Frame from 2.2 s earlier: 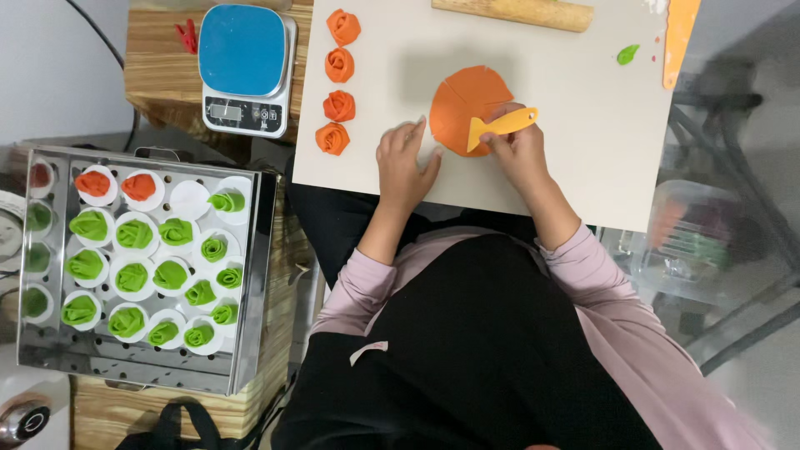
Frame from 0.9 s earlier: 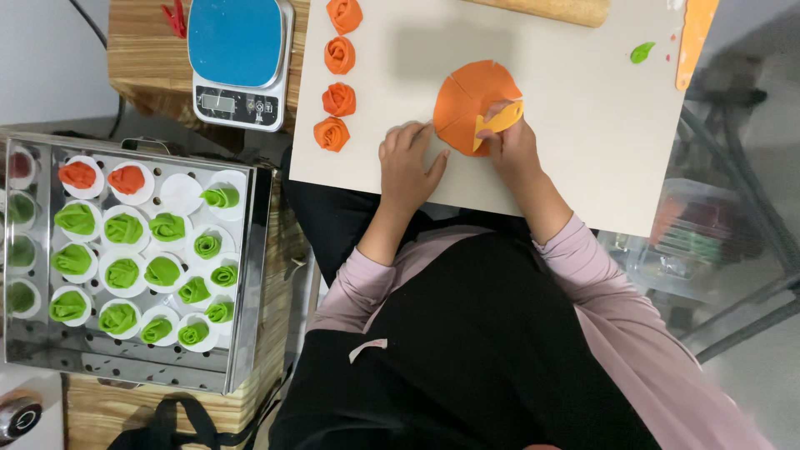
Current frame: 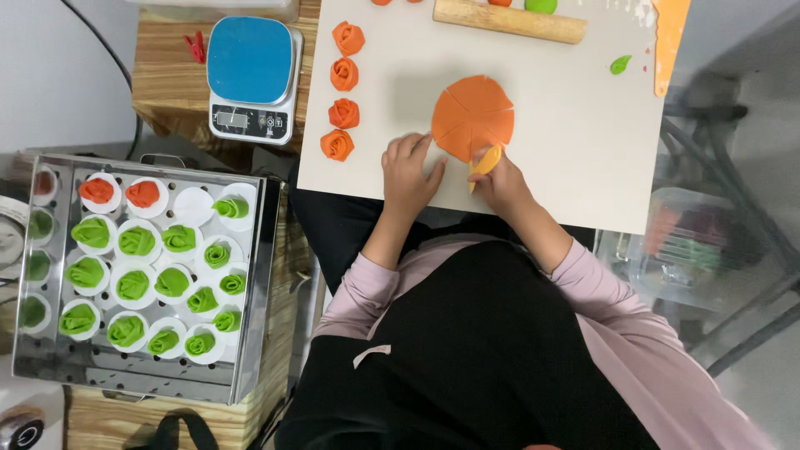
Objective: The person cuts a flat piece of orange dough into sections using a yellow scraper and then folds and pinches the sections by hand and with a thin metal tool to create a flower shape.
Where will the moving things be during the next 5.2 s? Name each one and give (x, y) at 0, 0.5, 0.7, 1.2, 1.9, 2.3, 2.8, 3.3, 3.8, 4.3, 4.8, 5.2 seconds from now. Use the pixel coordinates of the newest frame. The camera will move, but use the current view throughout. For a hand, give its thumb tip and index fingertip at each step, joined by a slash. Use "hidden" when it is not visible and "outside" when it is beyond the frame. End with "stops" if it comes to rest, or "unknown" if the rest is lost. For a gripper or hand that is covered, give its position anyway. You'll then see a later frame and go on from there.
small yellow scraper: (484, 164) (567, 104) (574, 111) stops
left hand: (446, 159)/(431, 137) (445, 163)/(435, 143) (447, 160)/(436, 142) (446, 161)/(437, 145) (474, 146)/(469, 132) (470, 136)/(472, 122) (467, 130)/(471, 115) (466, 123)/(470, 114) stops
right hand: (467, 175)/(479, 155) (563, 125)/(588, 93) (524, 148)/(526, 133) (510, 148)/(511, 149) (501, 113)/(502, 121) (509, 113)/(507, 119) (512, 112)/(508, 116) (493, 123)/(497, 119) (489, 125)/(492, 119) (490, 125)/(492, 116) (492, 127)/(496, 113) (500, 123)/(498, 113)

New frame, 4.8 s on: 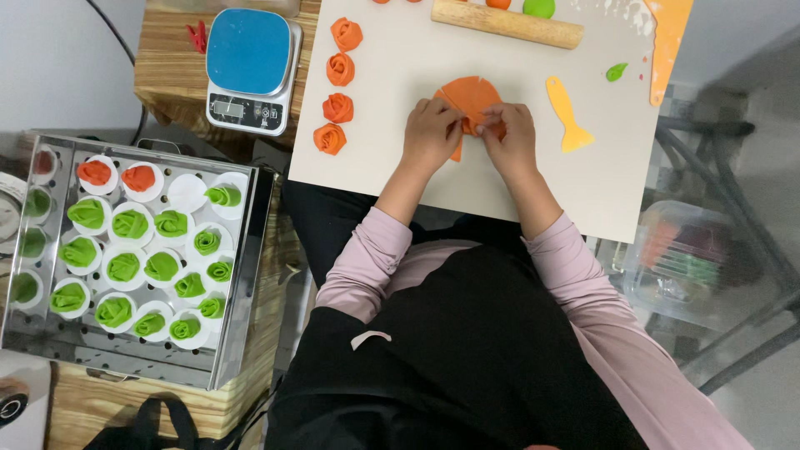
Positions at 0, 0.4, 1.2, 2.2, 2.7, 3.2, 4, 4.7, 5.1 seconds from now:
left hand: (457, 122)/(460, 121) (458, 121)/(458, 116) (465, 122)/(469, 115) (466, 127)/(468, 120) (458, 121)/(462, 116) (468, 133)/(462, 117) stops
right hand: (481, 127)/(485, 114) (489, 124)/(487, 113) (493, 116)/(488, 106) (488, 118)/(485, 107) (483, 120)/(477, 101) (478, 120)/(472, 113) (485, 120)/(472, 113) (489, 118)/(488, 104) (479, 125)/(481, 97)

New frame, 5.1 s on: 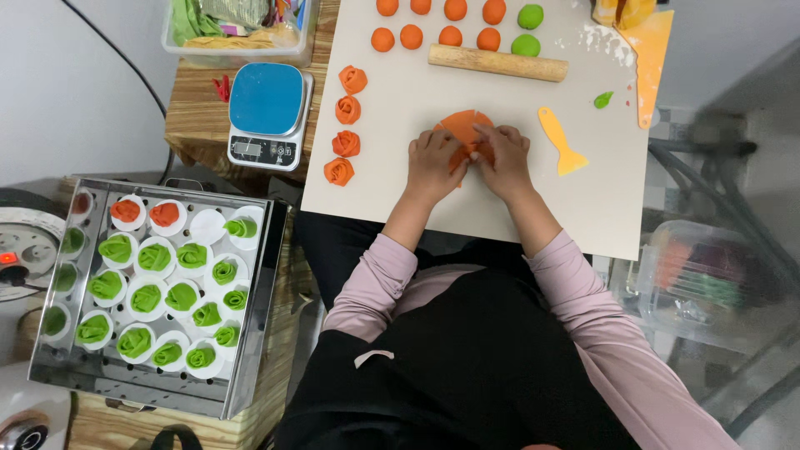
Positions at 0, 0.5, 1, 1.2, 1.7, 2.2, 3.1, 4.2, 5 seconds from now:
left hand: (466, 162)/(458, 151) (467, 161)/(456, 165) (467, 164)/(458, 170) (462, 166)/(455, 157) (466, 162)/(460, 153) stops
right hand: (475, 153)/(475, 128) (475, 150)/(470, 131) (478, 149)/(469, 134) (479, 149)/(469, 136) (473, 151)/(466, 134) (472, 155)/(468, 135) (479, 150)/(476, 131) (487, 156)/(475, 141) (493, 157)/(476, 146)

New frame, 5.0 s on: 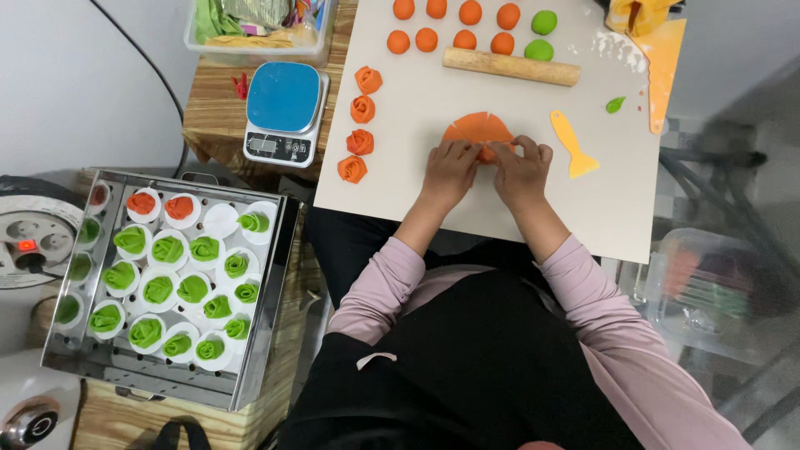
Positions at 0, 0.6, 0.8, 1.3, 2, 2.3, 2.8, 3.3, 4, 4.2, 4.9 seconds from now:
left hand: (475, 161)/(478, 149) (476, 160)/(479, 149) (475, 159)/(478, 150) (472, 129)/(474, 110) (487, 128)/(483, 121) (483, 123)/(483, 121) (479, 125)/(483, 117) (472, 134)/(479, 130) (473, 137)/(479, 132) (473, 137)/(477, 133) (471, 142)/(473, 138)
right hand: (506, 157)/(490, 146) (500, 125)/(500, 117) (499, 118)/(497, 119) (492, 116)/(494, 120) (494, 125)/(497, 126) (493, 125)/(494, 122) (498, 130)/(496, 129) (498, 145)/(494, 138) (488, 156)/(491, 139) stops

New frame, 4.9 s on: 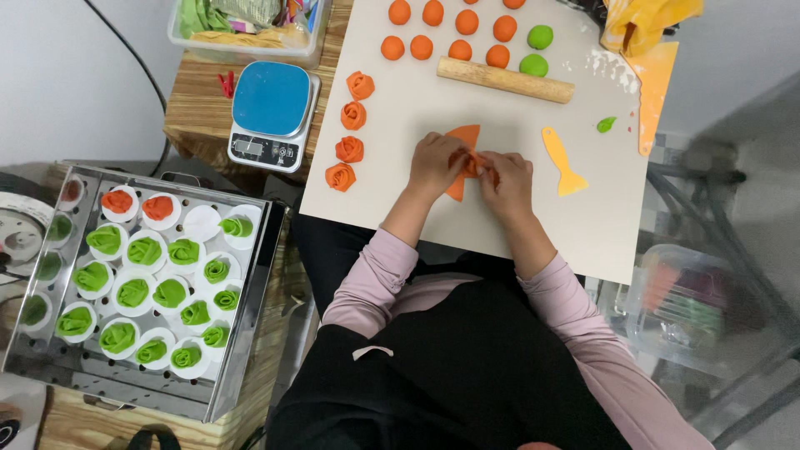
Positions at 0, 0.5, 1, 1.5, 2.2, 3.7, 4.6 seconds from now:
left hand: (463, 156)/(465, 152) (462, 152)/(463, 153) (460, 155)/(460, 157) (461, 156)/(464, 153) (461, 154)/(461, 154) (450, 173)/(460, 159) (415, 173)/(418, 154)
right hand: (480, 167)/(481, 157) (478, 173)/(480, 155) (474, 172)/(484, 150) (468, 175)/(485, 141) (477, 173)/(487, 142) (496, 161)/(501, 142) (461, 199)/(464, 191)

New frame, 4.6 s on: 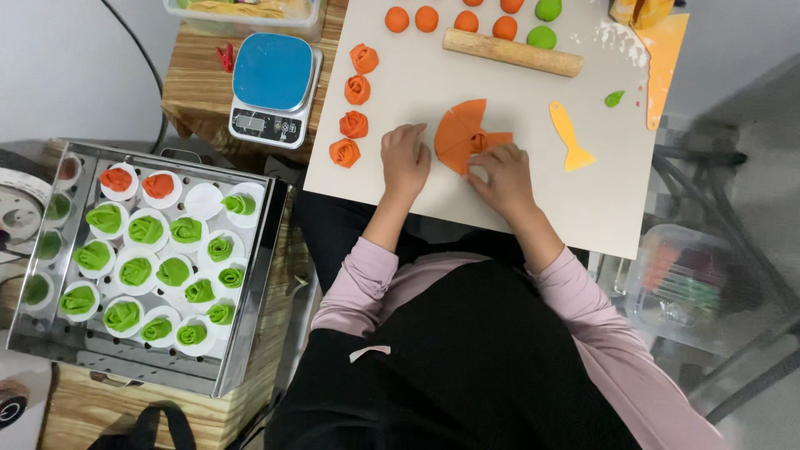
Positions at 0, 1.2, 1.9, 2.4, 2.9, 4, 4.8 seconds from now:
wooden rolling pin: (512, 53) (512, 54) (589, 20) (572, 39) stops
thin metal rod: hidden hidden (512, 47) (500, 47) (496, 64) (504, 163) (499, 173)
left hand: (421, 148)/(424, 129) (429, 135)/(435, 125) (427, 135)/(432, 126) (423, 138)/(430, 127) (421, 139)/(429, 129) (458, 149)/(458, 147) (466, 184)/(461, 152)
right hand: (468, 174)/(471, 166) (538, 80)/(542, 60) (598, 70)/(616, 50) (510, 60)/(510, 64) (506, 60)/(501, 62) (526, 173)/(526, 166) (522, 184)/(512, 180)

